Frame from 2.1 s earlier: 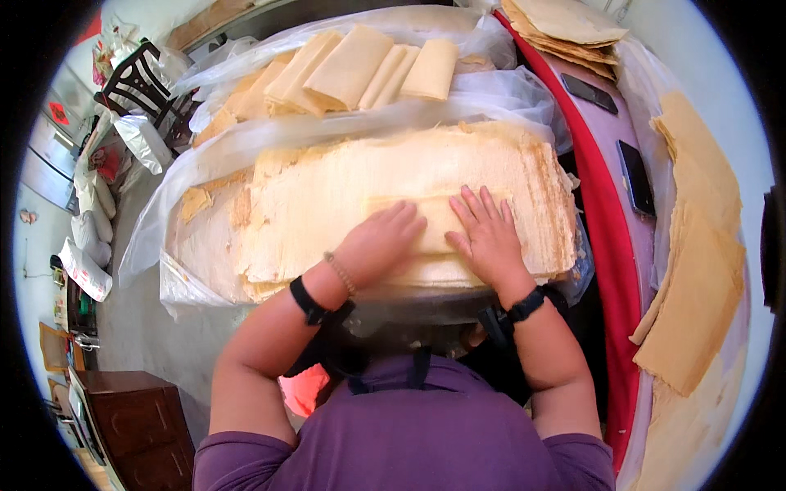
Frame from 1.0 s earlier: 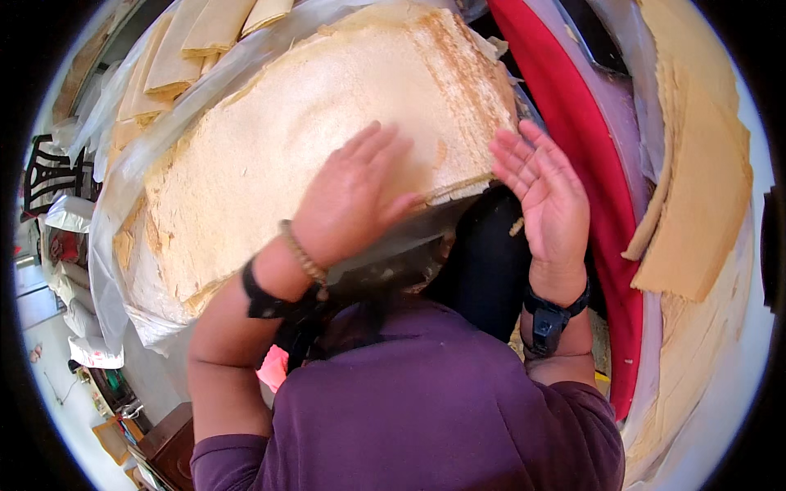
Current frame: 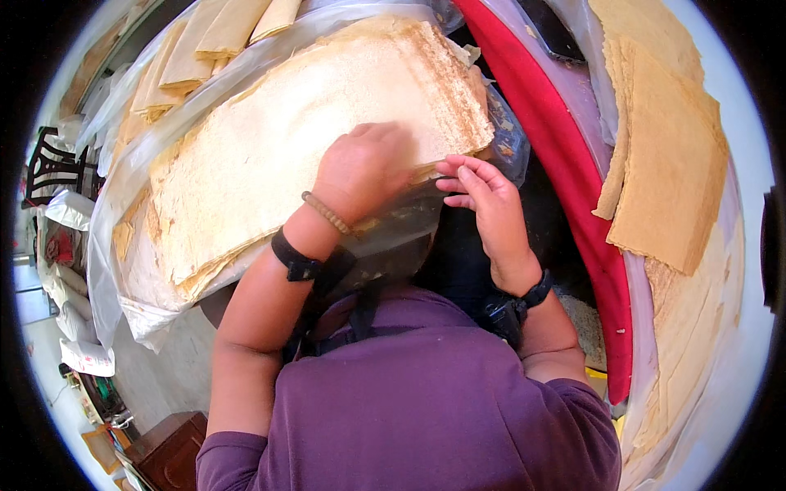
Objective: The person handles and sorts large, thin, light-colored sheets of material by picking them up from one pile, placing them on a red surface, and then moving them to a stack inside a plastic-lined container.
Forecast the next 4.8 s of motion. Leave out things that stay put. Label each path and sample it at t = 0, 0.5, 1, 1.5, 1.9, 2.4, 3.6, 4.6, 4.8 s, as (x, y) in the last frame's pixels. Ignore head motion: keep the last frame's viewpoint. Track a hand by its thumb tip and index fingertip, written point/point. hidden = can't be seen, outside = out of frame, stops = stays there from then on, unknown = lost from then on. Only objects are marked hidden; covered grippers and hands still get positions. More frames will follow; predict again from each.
long pale sheet: (313, 137) (316, 135) (316, 135) (313, 134) (310, 138) (256, 83) (229, 129) (187, 138) (172, 134)
left hand: (402, 161)/(405, 133) (395, 159)/(394, 135) (401, 163)/(395, 133) (403, 163)/(394, 129) (415, 140)/(410, 130) (267, 101)/(277, 106) (279, 158)/(263, 132) (255, 154)/(234, 136) (232, 157)/(214, 143)
right hand: (462, 168)/(447, 161) (459, 139)/(448, 137) (461, 139)/(449, 130) (454, 142)/(447, 130) (449, 133)/(438, 137) (470, 124)/(491, 105) (200, 28)/(220, 55) unknown

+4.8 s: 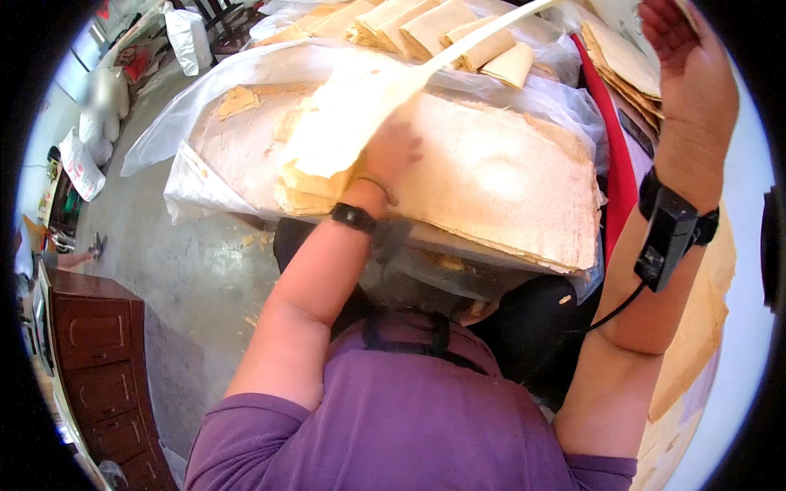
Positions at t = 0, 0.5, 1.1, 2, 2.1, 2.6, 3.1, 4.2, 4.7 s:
long pale sheet: (411, 80) (466, 160) (479, 178) (467, 168) (467, 168) (468, 169) (530, 196) (530, 196) (364, 142)
short tan sheet: (696, 338) (696, 338) (696, 338) (687, 345) (688, 348) (693, 349) (692, 309) (472, 166) (467, 165)
left hand: (408, 137)/(398, 112) (323, 128)/(337, 132) (305, 161)/(303, 157) (309, 148)/(307, 148) (304, 150)/(298, 146) (291, 138)/(270, 149) (454, 188)/(464, 181) (407, 159)/(394, 143) (323, 161)/(306, 156)

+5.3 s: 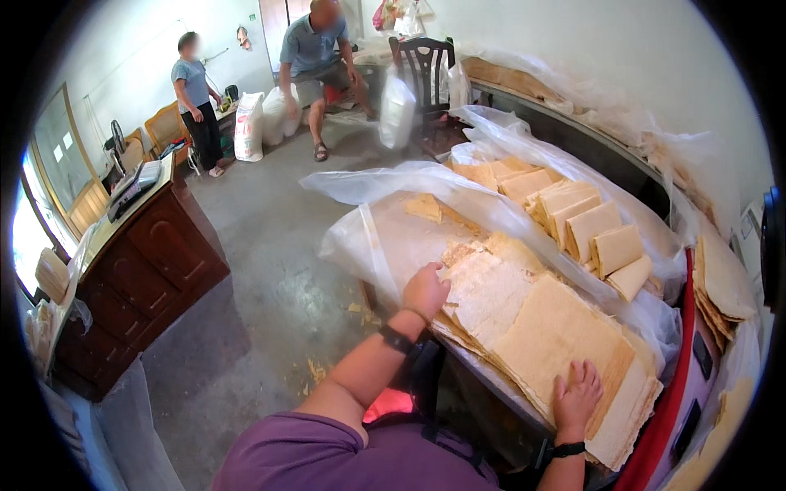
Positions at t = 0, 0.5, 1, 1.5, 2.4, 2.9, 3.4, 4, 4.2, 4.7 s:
long pale sheet: (506, 297) (505, 292) (505, 297) (507, 306) (496, 293) (511, 304) (565, 304) (605, 346) (595, 357) (586, 369)
left hand: (447, 280)/(440, 266) (453, 268)/(451, 255) (460, 283)/(456, 274) (448, 283)/(454, 282) (444, 313)/(445, 311) (470, 307)/(461, 315) (535, 331)/(541, 319) (592, 394)/(595, 387) (578, 400)/(583, 394) (583, 361)/(594, 336)
right hand: (560, 382)/(577, 365) (561, 381)/(576, 365) (560, 382)/(576, 365) (563, 380)/(578, 365) (561, 378)/(575, 361) (561, 379)/(577, 363) (560, 375)/(576, 360) (599, 379)/(599, 370) (636, 388)/(621, 368) (620, 388)/(614, 380)

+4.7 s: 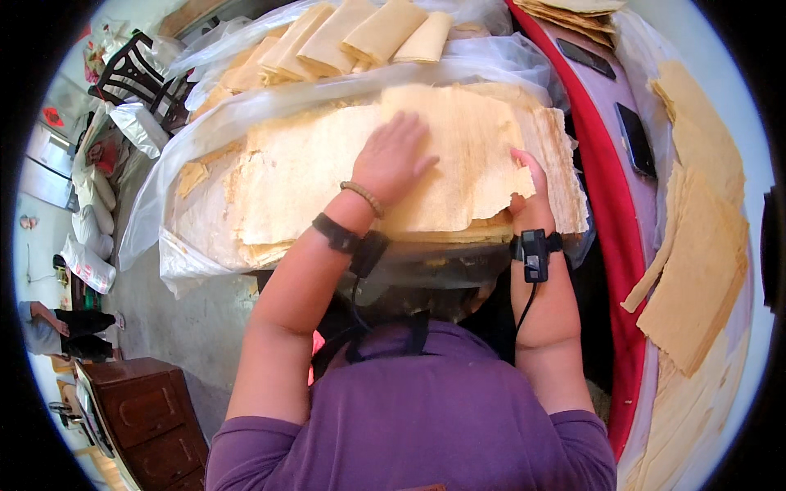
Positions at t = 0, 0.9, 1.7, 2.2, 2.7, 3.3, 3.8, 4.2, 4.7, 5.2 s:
long pale sheet: (448, 160) (447, 163) (401, 200) (376, 167) (367, 166) (366, 160) (373, 194) (366, 184) (389, 173) (369, 184)
left hand: (435, 157)/(425, 124) (409, 180)/(400, 163) (359, 259)/(395, 228) (335, 197)/(341, 200) (343, 202)/(328, 188) (367, 209)/(365, 176) (317, 215)/(323, 205) (299, 196)/(303, 198) (355, 190)/(331, 155) (378, 212)/(359, 164)
right hand: (512, 147)/(500, 143) (463, 193)/(470, 164) (456, 268)/(448, 282) (408, 223)/(399, 180) (393, 209)/(389, 172) (429, 188)/(417, 157) (450, 180)/(448, 177) (442, 155)/(455, 168) (439, 151)/(456, 161) (380, 190)/(377, 154)

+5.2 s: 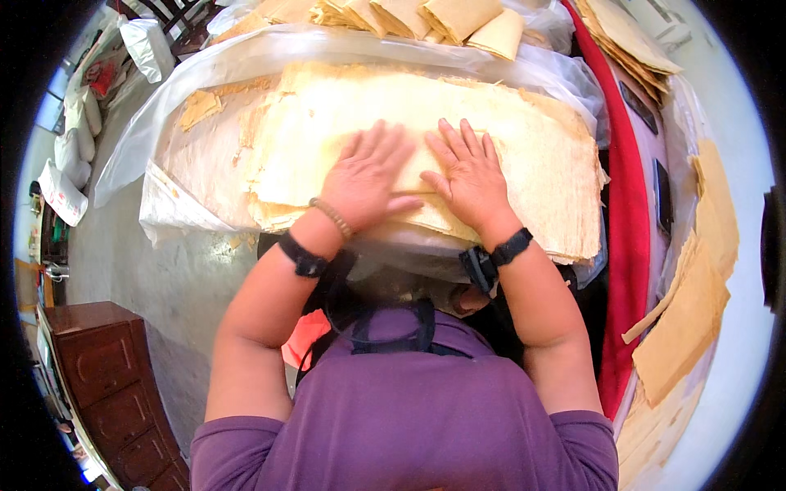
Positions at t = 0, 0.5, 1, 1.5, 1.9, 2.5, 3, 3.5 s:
long pale sheet: (415, 162) (439, 153) outside (496, 32) stops
long pale sheet: hidden (467, 157) (467, 157) (467, 157) (467, 157) (468, 162) (461, 148) (458, 76)
left hand: (418, 194)/(407, 137) (364, 168)/(380, 138) (470, 9)/(458, 4) (482, 75)/(483, 59) (484, 240)/(501, 207) (481, 227)/(505, 205) (535, 218)/(531, 197) (514, 105)/(504, 103)
right hand: (423, 171)/(428, 133) (499, 147)/(512, 115) (508, 181)/(521, 158) (515, 176)/(523, 155) (606, 239)/(606, 228) (605, 232)/(586, 227) (545, 217)/(534, 202) (497, 216)/(511, 195)

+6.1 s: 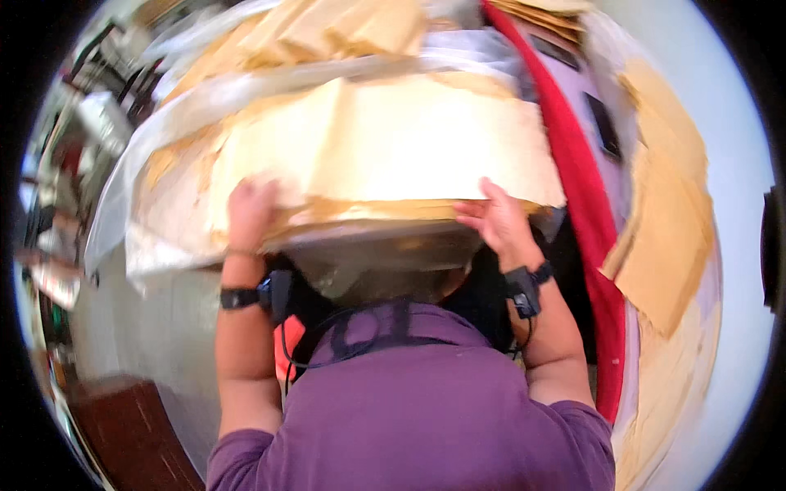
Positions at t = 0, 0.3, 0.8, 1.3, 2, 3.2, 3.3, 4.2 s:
long pale sheet: (387, 141) (376, 158) (390, 151) stops
short tan sheet: (666, 239) (666, 239) (665, 247) (675, 244) (674, 245) (387, 155) (380, 155) (376, 149)
left hand: (268, 183)/(260, 186) (207, 204)/(194, 201) (231, 184)/(224, 166) (272, 176)/(271, 158) (293, 193)/(294, 179) (303, 165)/(298, 142) (290, 167)/(285, 146) (367, 171)/(372, 150)
right hand: (481, 177)/(466, 181) (483, 217)/(475, 215) (613, 285)/(638, 261) (649, 282)/(655, 271) (659, 278)/(653, 288) (405, 191)/(405, 161) (398, 187)/(399, 157) (385, 185)/(386, 158)

